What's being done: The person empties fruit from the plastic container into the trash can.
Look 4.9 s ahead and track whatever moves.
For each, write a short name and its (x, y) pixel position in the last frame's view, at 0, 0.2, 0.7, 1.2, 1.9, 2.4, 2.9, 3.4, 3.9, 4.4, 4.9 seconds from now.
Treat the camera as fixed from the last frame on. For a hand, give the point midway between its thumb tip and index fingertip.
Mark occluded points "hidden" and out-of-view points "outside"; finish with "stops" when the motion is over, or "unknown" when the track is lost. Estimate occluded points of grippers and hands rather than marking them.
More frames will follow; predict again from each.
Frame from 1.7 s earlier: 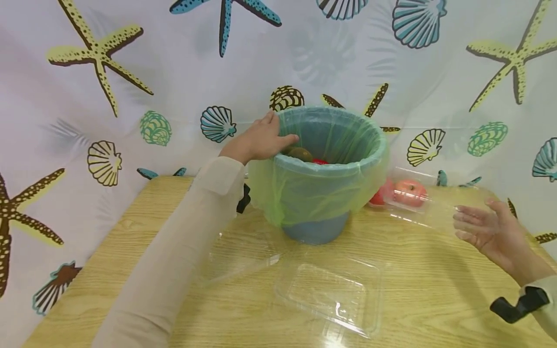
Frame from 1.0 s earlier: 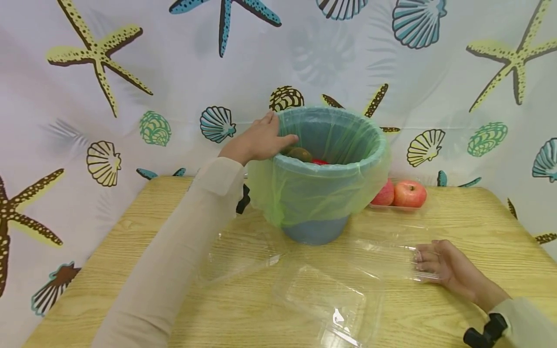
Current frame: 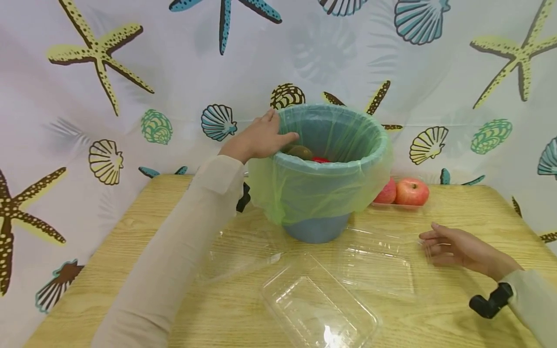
clear plastic container: (398, 198) (398, 198) (398, 198) (400, 204) (398, 212) (399, 208) (398, 208) (393, 207) (400, 205) (432, 178) (444, 151)
pinkish red apple: (384, 191) (384, 191) (384, 191) (384, 194) (382, 195) (382, 194) (382, 194) (380, 192) (387, 189) (413, 163) (422, 137)
orange-red apple: (412, 192) (412, 192) (412, 192) (410, 202) (408, 211) (409, 206) (407, 206) (402, 203) (408, 204) (442, 181) (457, 155)
right hand: (396, 225) (407, 205) (406, 191) (400, 200) (396, 212) (400, 202) (402, 198) (390, 199) (397, 204) (428, 182) unknown

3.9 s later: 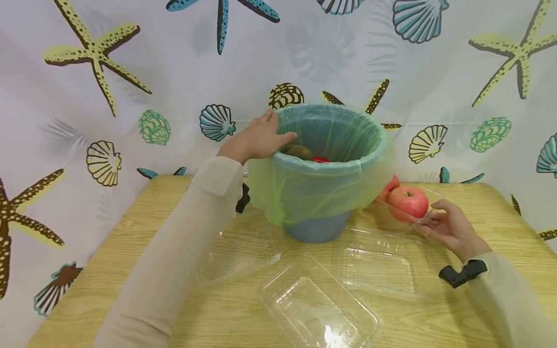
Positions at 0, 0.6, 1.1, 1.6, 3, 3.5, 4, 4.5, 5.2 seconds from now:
clear plastic container: (399, 204) (432, 177) (444, 150) (458, 118) (362, 115) (350, 118) (341, 113) (349, 107) (394, 108)
pinkish red apple: (386, 189) (413, 162) (422, 135) (432, 104) (336, 118) (329, 136) (331, 143) (333, 151) (333, 151)
orange-red apple: (407, 203) (442, 180) (457, 153) (475, 121) (373, 112) (359, 127) (335, 159) stops
right hand: (397, 203) (428, 181) unknown

